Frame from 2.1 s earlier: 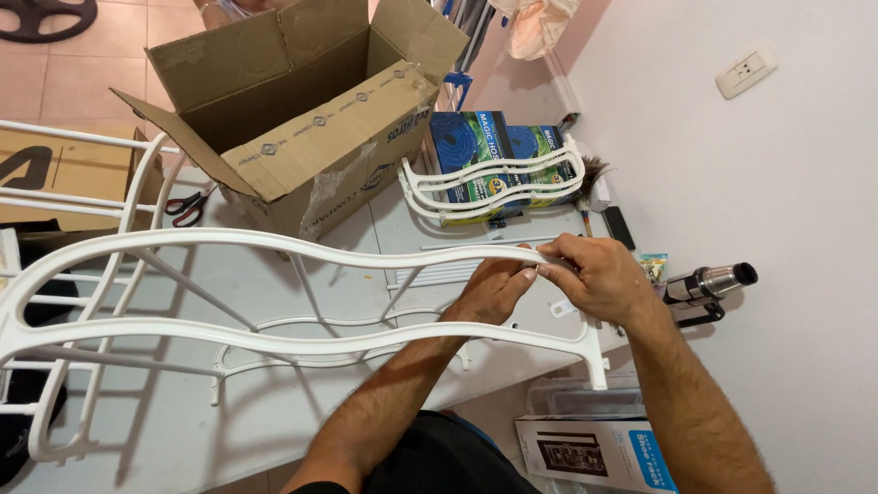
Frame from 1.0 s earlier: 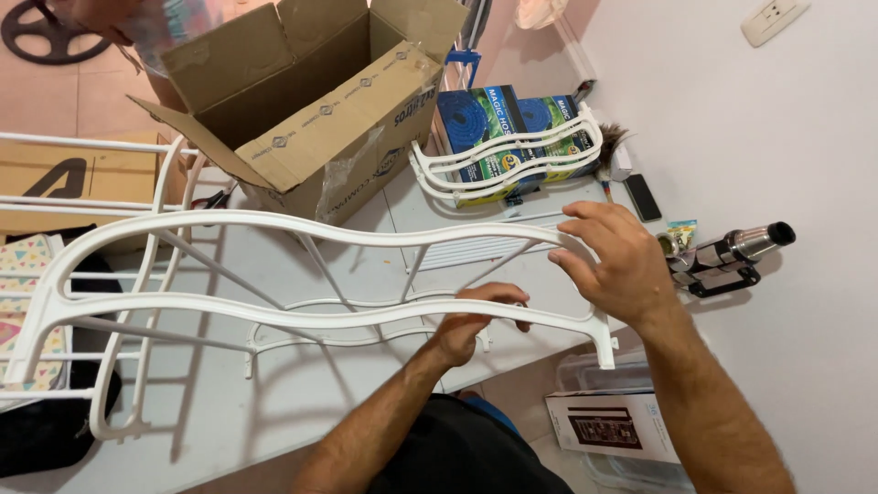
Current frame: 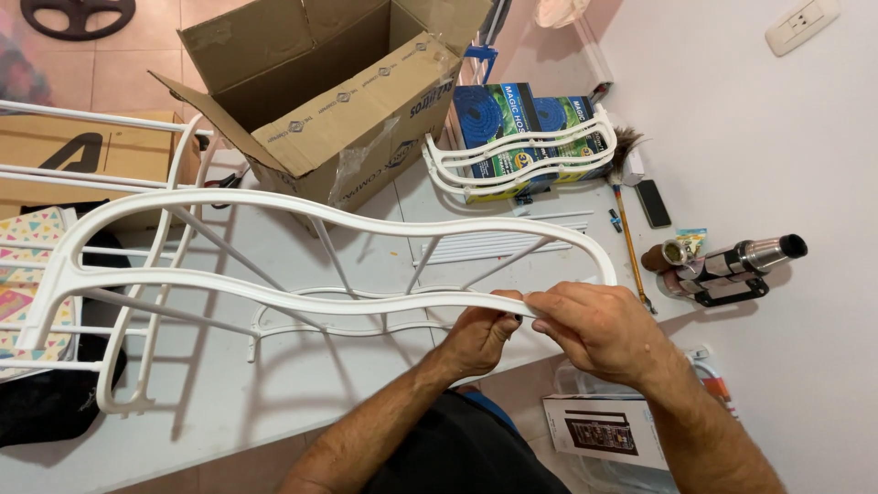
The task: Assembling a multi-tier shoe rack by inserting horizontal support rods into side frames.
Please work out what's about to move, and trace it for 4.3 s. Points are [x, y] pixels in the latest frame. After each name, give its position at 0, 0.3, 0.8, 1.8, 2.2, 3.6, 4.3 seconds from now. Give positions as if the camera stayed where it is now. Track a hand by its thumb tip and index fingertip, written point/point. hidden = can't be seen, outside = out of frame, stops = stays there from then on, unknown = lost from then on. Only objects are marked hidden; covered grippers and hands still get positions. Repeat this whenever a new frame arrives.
white shoe rack section with wavy side frames and rods: [343, 269] [346, 271] [341, 264] [362, 279] [360, 266] [468, 312] [482, 298]
left hand: [517, 313]/[523, 317] [512, 305]/[520, 316] [525, 293]/[514, 317] [396, 306]/[403, 311] [435, 322]/[440, 306] [182, 445]/[207, 361] [168, 379]/[240, 364]
right hand: [534, 320]/[522, 305] [533, 319]/[527, 309] [530, 314]/[532, 308] [492, 305]/[501, 280] [534, 281]/[542, 283] [564, 287]/[557, 286] [675, 238]/[637, 199]

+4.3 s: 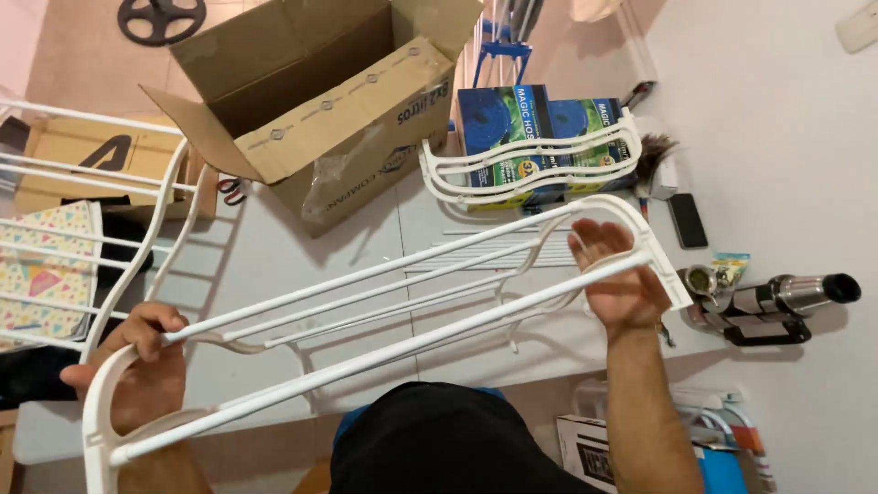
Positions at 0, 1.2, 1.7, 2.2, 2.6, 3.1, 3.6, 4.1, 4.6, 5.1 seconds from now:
white shoe rack section with wavy side frames and rods: [391, 322] [410, 349] [412, 299] [436, 318] [431, 336] [449, 350] [436, 362] [403, 344] [412, 309] [404, 309]
left hand: [65, 374]/[154, 364] [118, 318]/[217, 295] [83, 393]/[136, 291] [125, 390]/[163, 314] [155, 392]/[185, 316] [122, 391]/[182, 333] [197, 330]/[253, 338] [114, 339]/[234, 320] [216, 311]/[238, 296] [232, 378]/[243, 402]
right hand: [630, 274]/[597, 225] [602, 279]/[582, 271] [684, 246]/[671, 204] [672, 236]/[648, 256] [682, 259]/[651, 226] [650, 274]/[650, 250] [562, 277]/[553, 262] [569, 265]/[551, 260] [537, 225]/[541, 241] [599, 265]/[561, 276]

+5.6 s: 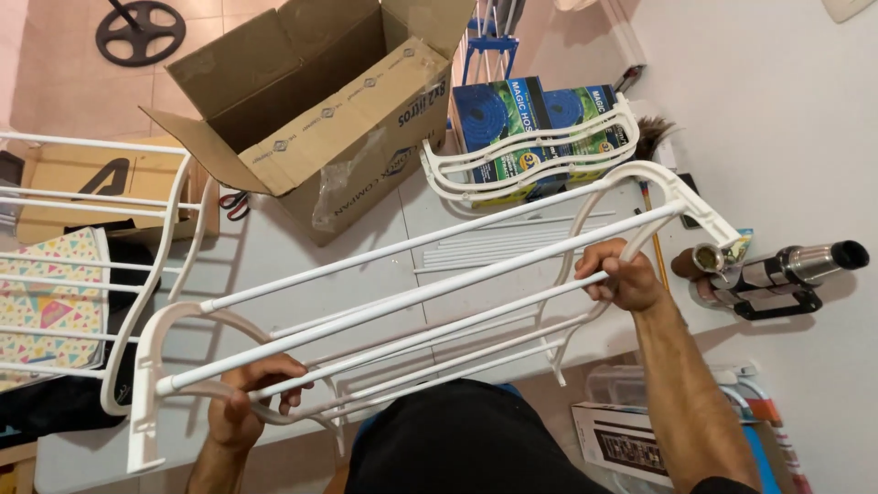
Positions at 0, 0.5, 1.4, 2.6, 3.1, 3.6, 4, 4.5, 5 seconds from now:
white shoe rack section with wavy side frames and rods: [425, 309] [427, 300] [401, 231] [432, 235] [429, 235] [431, 225] [401, 197] [393, 172] [375, 165]
left hand: [236, 393]/[300, 376] [256, 393]/[296, 369] [214, 364]/[266, 352] [252, 341]/[282, 335] [207, 353]/[241, 313] [146, 485]/[248, 413] [193, 424]/[227, 436] [169, 417]/[205, 408] [157, 433]/[249, 382]
right hand: [609, 263]/[581, 279] [585, 249]/[579, 265] [587, 260]/[605, 272] [571, 263]/[554, 289] [601, 231]/[593, 280] [618, 239]/[604, 274] [710, 237]/[655, 218] [683, 320]/[650, 329] [643, 274]/[627, 296]

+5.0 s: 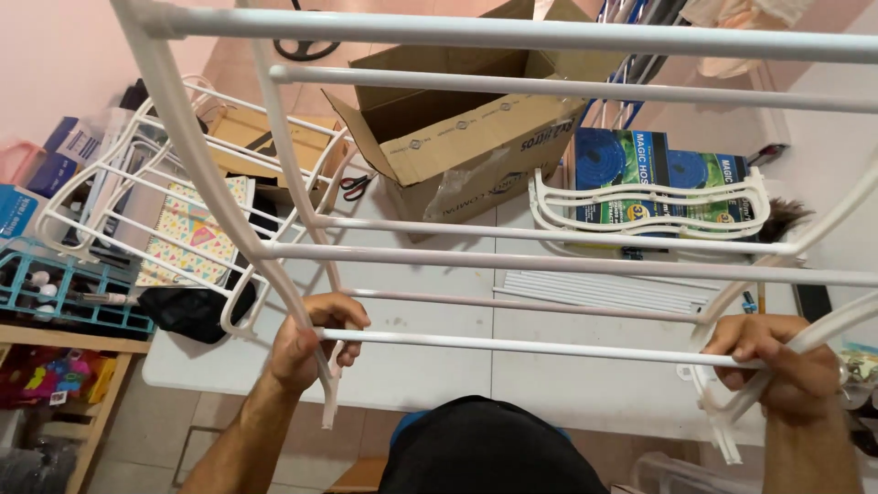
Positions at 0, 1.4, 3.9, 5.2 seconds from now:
white shoe rack section with wavy side frames and rods: [528, 172] [548, 198] outside [96, 178]
left hand: [307, 337]/[366, 327] [362, 313]/[377, 318] outside [177, 224]/[161, 206]
right hand: [767, 344]/[741, 362] [717, 309]/[663, 337] outside/[77, 344] [159, 273]/[181, 245]

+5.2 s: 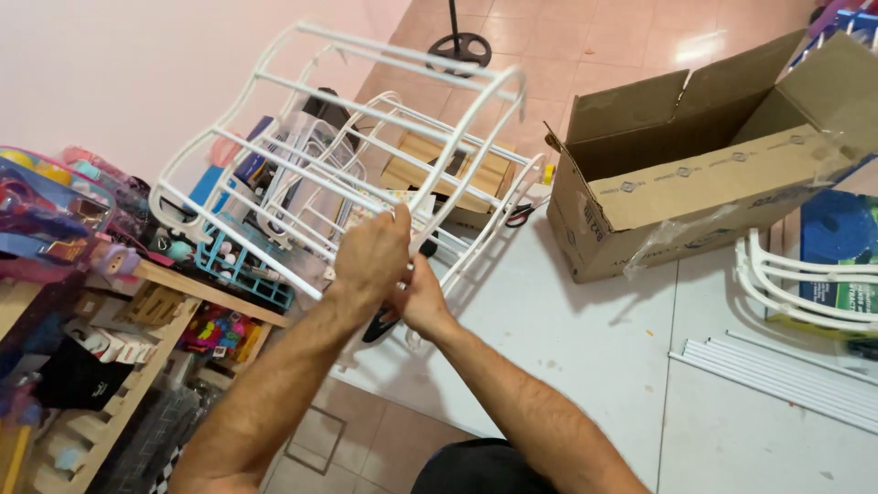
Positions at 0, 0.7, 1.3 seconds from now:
white shoe rack section with wavy side frames and rods: [350, 192] [371, 210] [388, 195]
left hand: [405, 243]/[397, 225] [448, 296]/[442, 265] [530, 291]/[527, 267]
right hand: [378, 286]/[393, 260] [459, 336]/[471, 325] [593, 398]/[591, 400]

